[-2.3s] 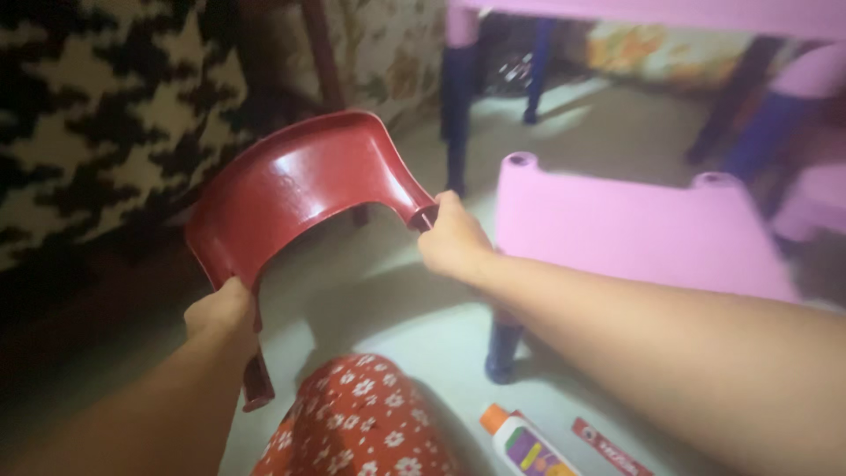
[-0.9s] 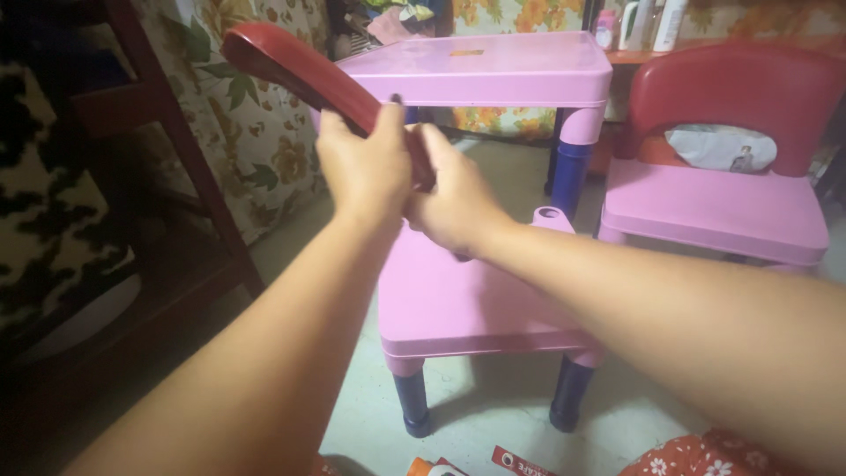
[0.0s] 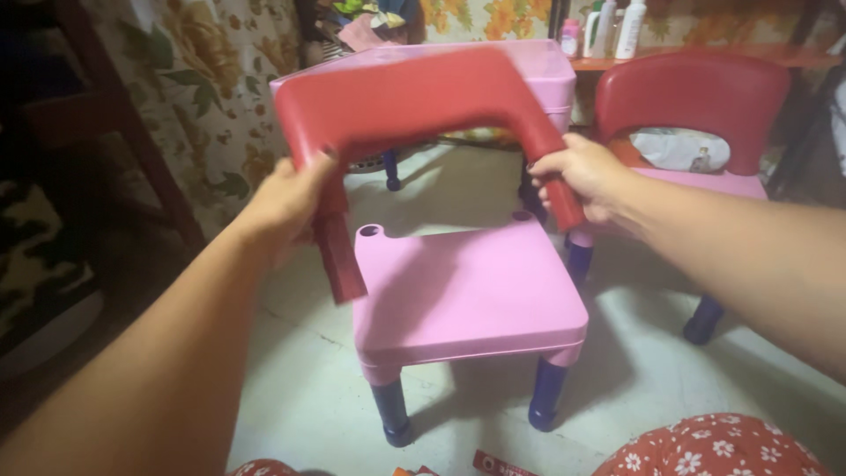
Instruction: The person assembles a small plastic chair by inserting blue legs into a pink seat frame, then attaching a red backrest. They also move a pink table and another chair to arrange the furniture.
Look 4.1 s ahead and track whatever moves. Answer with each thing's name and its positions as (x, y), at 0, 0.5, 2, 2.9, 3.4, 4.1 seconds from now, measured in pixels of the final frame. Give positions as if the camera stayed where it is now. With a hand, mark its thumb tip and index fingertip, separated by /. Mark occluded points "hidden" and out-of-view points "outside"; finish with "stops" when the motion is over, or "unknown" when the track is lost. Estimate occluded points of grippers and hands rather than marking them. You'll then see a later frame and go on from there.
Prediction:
red plastic chair backrest: (410, 93) (436, 85) (424, 123) (431, 137) (423, 149) (423, 146)
left hand: (334, 160)/(335, 172) (366, 210)/(348, 175) (375, 208)/(359, 190) (375, 231)/(356, 212) (376, 227)/(353, 218) (377, 227)/(349, 223)
right hand: (534, 167)/(539, 155) (532, 190)/(535, 165) (510, 182)/(522, 159) (511, 199)/(515, 177) (492, 186)/(508, 171) (498, 210)/(517, 182)

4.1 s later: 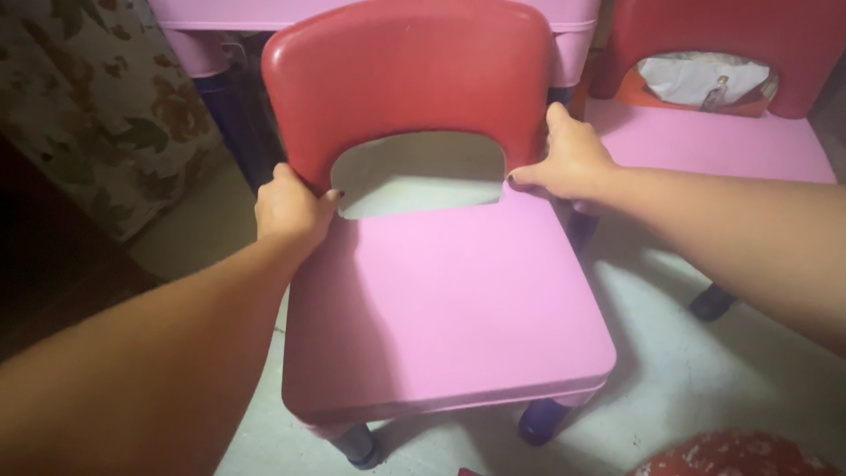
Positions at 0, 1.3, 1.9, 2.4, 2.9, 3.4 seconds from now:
red plastic chair backrest: (410, 73) (406, 72) (378, 67) (252, 79) (60, 131) (131, 122)
pink chair seat with blue legs: (443, 307) (423, 307) (407, 320) (340, 316) (288, 284) (338, 272)
left hand: (338, 195)/(297, 185) (327, 202)/(287, 188) (275, 262)/(288, 288) (212, 305)/(239, 318) (173, 336)/(230, 329) (231, 318)/(200, 321)
right hand: (516, 181)/(547, 139) (507, 208)/(544, 153) (542, 301)/(544, 317) (531, 277)/(540, 284) (372, 334)/(407, 322) (400, 340)/(406, 344)

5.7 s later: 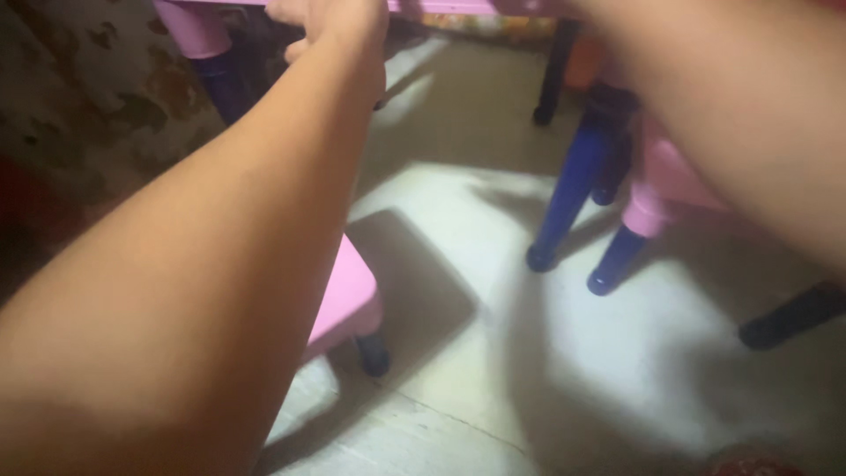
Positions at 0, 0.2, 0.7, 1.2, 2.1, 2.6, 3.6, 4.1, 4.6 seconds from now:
pink table with blue legs: (443, 7) outside outside outside outside outside outside outside outside
left hand: outside/(265, 38) outside/(265, 17) (350, 33)/(306, 51) (335, 46)/(309, 59) (376, 4)/(282, 42) (383, 20)/(305, 44) outside (278, 1)/outside outside
right hand: (495, 49)/outside outside (550, 14)/(585, 21) (545, 34)/(594, 27) (564, 4)/(571, 21) (574, 10)/(629, 14) outside (554, 4)/(584, 27) (566, 13)/(574, 39)

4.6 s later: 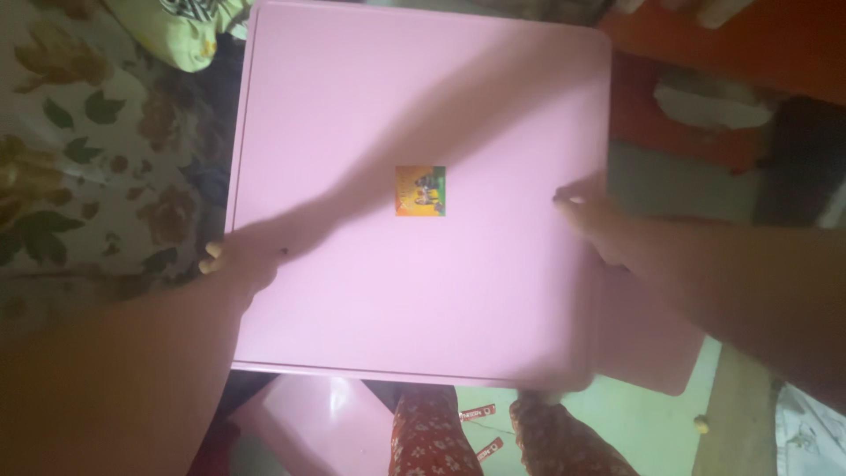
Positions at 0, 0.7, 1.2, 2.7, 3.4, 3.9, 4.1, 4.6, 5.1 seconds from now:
pink table with blue legs: (420, 196) (411, 136) (412, 113) (448, 8) outside (437, 2) (421, 1) outside outside
left hand: (296, 227)/(253, 209) (315, 148)/(276, 129) (330, 119)/(290, 96) (343, 34)/(299, 0) (349, 35)/outside (377, 82)/(319, 37) (387, 125)/(323, 90) (479, 230)/(403, 205) (481, 376)/(437, 335)
right hand: (554, 206)/(561, 201) (552, 173)/(558, 174) (544, 144)/(546, 146) (558, 82)/(559, 87) (560, 70)/(566, 76) (535, 108)/(541, 115) (530, 121)/(539, 129) (540, 206)/(537, 200) (619, 324)/(575, 311)

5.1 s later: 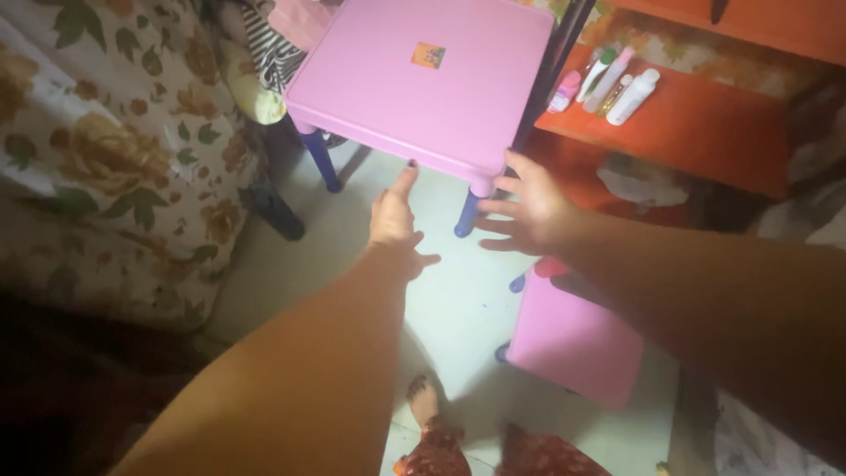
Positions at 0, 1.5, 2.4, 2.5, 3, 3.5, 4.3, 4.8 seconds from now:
pink chair with red backrest: (579, 331) (607, 296) (583, 300) (580, 299) (542, 279) (442, 245) (388, 230) (388, 203)
left hand: (412, 167)/(391, 191) (633, 248)/(570, 264) (578, 275)/(570, 282) (578, 278)/(571, 287) (566, 285)/(558, 297) (450, 282)/(449, 301) (352, 233)/(347, 238) (341, 199)/(337, 202)
right hand: (508, 154)/(492, 183) (651, 234)/(662, 193) (636, 251)/(623, 247) (636, 251)/(626, 245) (614, 255)/(606, 244) (492, 243)/(497, 239) (471, 219)/(462, 228) (449, 200)/(444, 206)

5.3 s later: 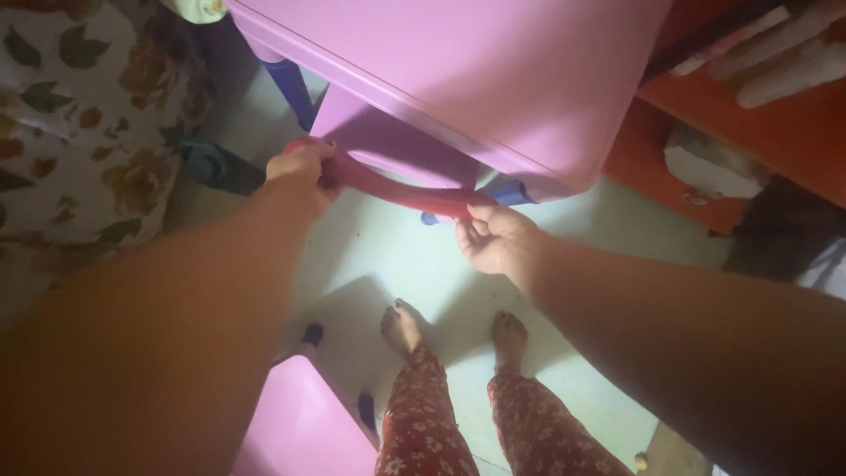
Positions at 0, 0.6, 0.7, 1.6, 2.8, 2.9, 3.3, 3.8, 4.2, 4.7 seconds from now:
pink chair seat with blue legs: (301, 426) (301, 426) (301, 426) (301, 426) (301, 426) (301, 426) (278, 444) (293, 405) (296, 385) (309, 370)
pink chair with red backrest: (394, 159) (396, 149) (395, 149) (377, 152) (340, 153) stops
left hand: (328, 147)/(322, 143) (333, 122)/(325, 118) (338, 126)/(326, 116) (312, 99)/(323, 108) outside outside outside outside outside outside
right hand: (471, 203)/(471, 200) (472, 186)/(471, 181) (471, 184)/(468, 183) (453, 192)/(438, 193) outside/(322, 472) outside outside (346, 421)/(352, 402) (339, 434)/(345, 411) (344, 429)/(380, 395)

